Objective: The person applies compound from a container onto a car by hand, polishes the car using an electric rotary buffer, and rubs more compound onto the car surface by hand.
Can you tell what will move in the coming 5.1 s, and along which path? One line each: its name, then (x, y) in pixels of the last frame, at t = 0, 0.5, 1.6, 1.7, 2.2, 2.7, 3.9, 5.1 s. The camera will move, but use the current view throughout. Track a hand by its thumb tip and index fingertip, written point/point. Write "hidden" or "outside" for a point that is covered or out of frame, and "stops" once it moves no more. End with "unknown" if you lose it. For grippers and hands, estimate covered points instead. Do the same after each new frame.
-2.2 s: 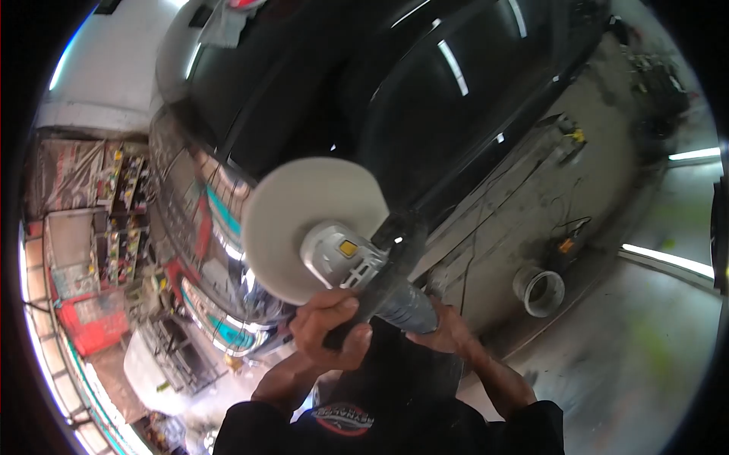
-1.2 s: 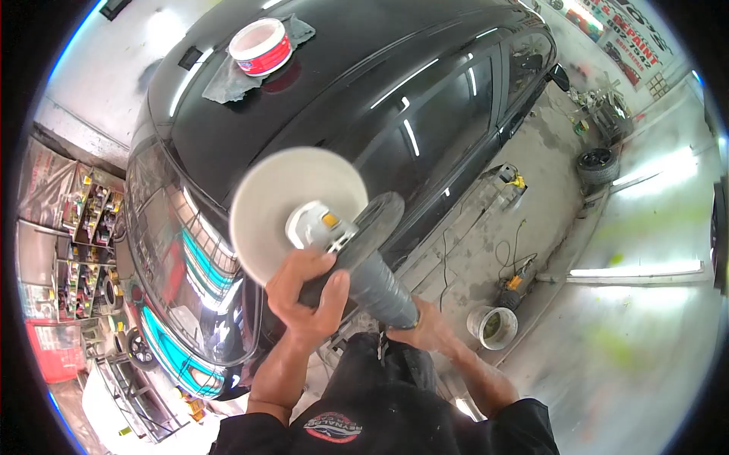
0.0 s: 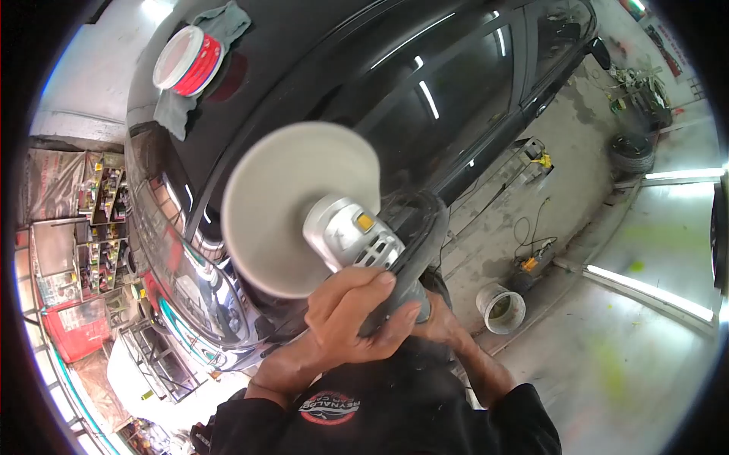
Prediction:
electric rotary buffer with white pad: (353, 237) (509, 91) (335, 242) (366, 213) (504, 89) (323, 258) (529, 22) (371, 70)
left hand: (409, 303)/(390, 279) (599, 119)/(580, 111) (385, 314)/(348, 293) (433, 283)/(403, 261) (596, 121)/(574, 108) (358, 326)/(325, 303) (605, 41)/(584, 25) (416, 113)/(392, 98)
right hand: (400, 327)/(401, 294) (503, 233)/(502, 225) (390, 336)/(393, 303) (407, 324)/(410, 292) (499, 221)/(501, 202) (400, 320)/(397, 285) (547, 163)/(546, 156) (536, 157)/(534, 141)

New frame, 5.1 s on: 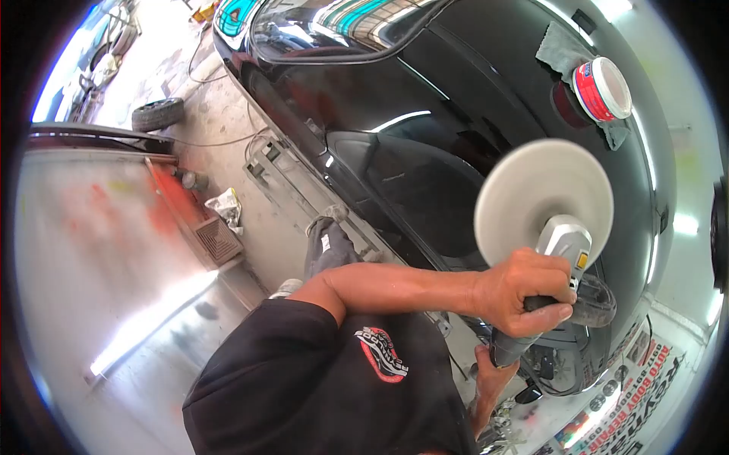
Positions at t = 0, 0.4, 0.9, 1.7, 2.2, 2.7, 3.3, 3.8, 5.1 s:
electric rotary buffer with white pad: (560, 253) (485, 228) (346, 167) (331, 162) (428, 205) (541, 237) (348, 148) (387, 167) (323, 145)
left hand: (557, 310)/(566, 301) (470, 284)/(480, 271) (304, 189)/(314, 179) (300, 186)/(306, 179) (419, 246)/(423, 226) (524, 289)/(534, 275) (319, 172)/(320, 153) (376, 207)/(384, 174) (296, 180)/(320, 150)
right hand: (482, 346)/(491, 342) (455, 328)/(479, 307) (382, 269)/(403, 249) (378, 251)/(394, 231) (429, 308)/(454, 280) (457, 325)/(485, 304) (378, 256)/(406, 229) (387, 277)/(419, 254) (309, 228)/(340, 215)

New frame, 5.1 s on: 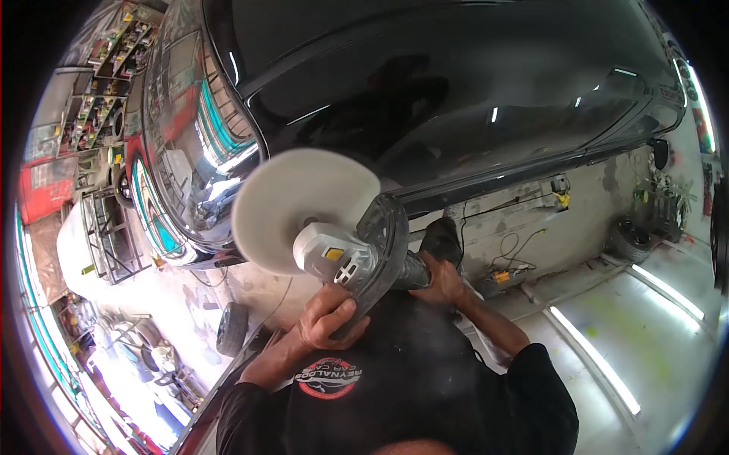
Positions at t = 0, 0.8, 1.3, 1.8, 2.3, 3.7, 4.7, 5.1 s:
electric rotary buffer with white pad: (339, 257) (358, 263) (356, 266) (343, 263) (501, 168) (620, 152) (548, 138) (446, 179)
left hand: (366, 315)/(352, 304) (386, 316)/(385, 306) (386, 319)/(383, 307) (374, 320)/(368, 309) (532, 279)/(556, 248) (666, 225)/(672, 208) (622, 240)/(636, 208) (522, 285)/(521, 252)
right hand: (410, 291)/(413, 255) (406, 293)/(411, 263) (404, 297)/(408, 265) (400, 298)/(405, 265) (475, 285)/(492, 252) (558, 257)/(558, 241) (542, 245)/(547, 217) (520, 256)/(524, 207)

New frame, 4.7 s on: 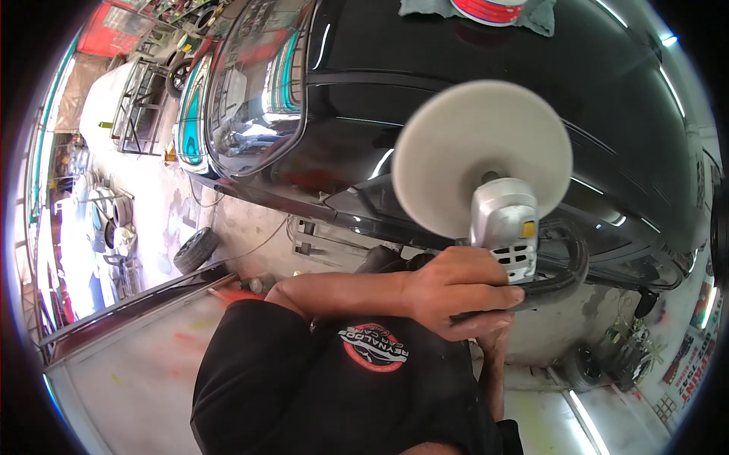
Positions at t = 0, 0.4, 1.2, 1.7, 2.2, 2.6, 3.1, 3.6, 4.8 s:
electric rotary buffer with white pad: (503, 222) (400, 209) (629, 245) (582, 274) (398, 313) (361, 326) (325, 320) (313, 318) (302, 307)
left hand: (501, 315)/(519, 293) (396, 296)/(397, 265) (634, 336)/(645, 320) (605, 368)/(638, 354) (436, 352)/(425, 330) (379, 343)/(364, 322) (343, 331)/(337, 318) (328, 329)/(324, 317) (317, 317)/(314, 307)
right hand: (467, 309)/(484, 290) (440, 304)/(465, 269) (562, 324)/(577, 305) (551, 335)/(559, 306) (482, 332)/(462, 300) (487, 295)/(473, 258) (487, 7)/outside (487, 25)/(512, 21) (361, 230)/(349, 183)

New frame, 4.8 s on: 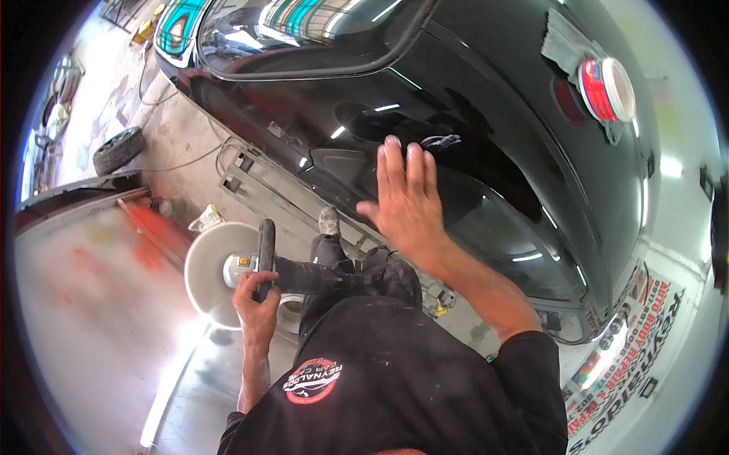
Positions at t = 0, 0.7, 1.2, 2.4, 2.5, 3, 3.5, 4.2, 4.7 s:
electric rotary buffer with white pad: (257, 273) (317, 315) (365, 308) (245, 193) (252, 175) (340, 130) (335, 201) (358, 227) (281, 198)
left hand: (274, 289)/(274, 277) (305, 334)/(300, 317) (346, 331)/(347, 313) (218, 290)/(210, 271) (246, 316)/(251, 313) (279, 250)/(306, 257) (258, 323)/(287, 337) (308, 330)/(338, 346) (245, 273)/(259, 280)
right hand: (367, 203)/(390, 148) (530, 270)/(580, 254) (596, 310)/(605, 313) (343, 280)/(357, 230) (320, 292)/(327, 242) (274, 270)/(311, 223) (246, 288)/(279, 257) (264, 290)/(302, 271) (218, 259)/(253, 247)

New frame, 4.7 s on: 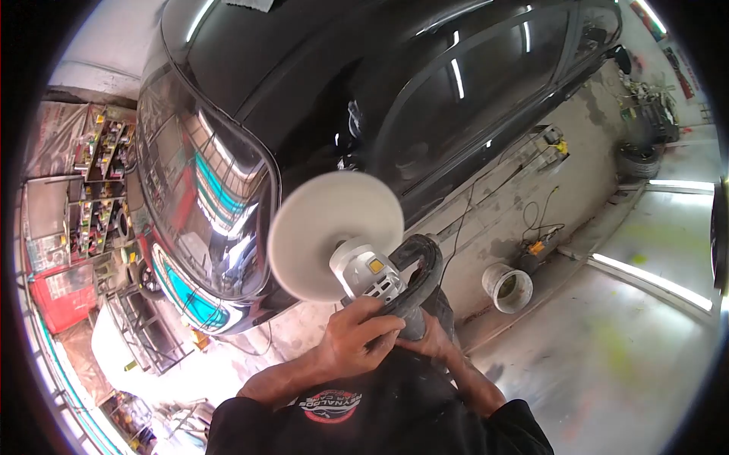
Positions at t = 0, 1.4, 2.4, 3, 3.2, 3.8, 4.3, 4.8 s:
electric rotary buffer with white pad: (364, 273) (368, 251) (385, 230) (392, 185) (387, 192) (367, 266) (375, 258) (386, 239)
left hand: (392, 330)/(397, 322) (403, 298)/(412, 279) (427, 282)/(429, 252) (459, 251)/(447, 214) (449, 259)/(437, 223) (407, 304)/(401, 279) (430, 296)/(418, 268) (448, 286)/(438, 249)
right hand: (396, 343)/(404, 309) (403, 318)/(407, 286) (411, 317)/(413, 284) (417, 293)/(418, 260) (414, 292)/(417, 258) (405, 329)/(406, 300) (410, 327)/(407, 300) (415, 314)/(412, 286)

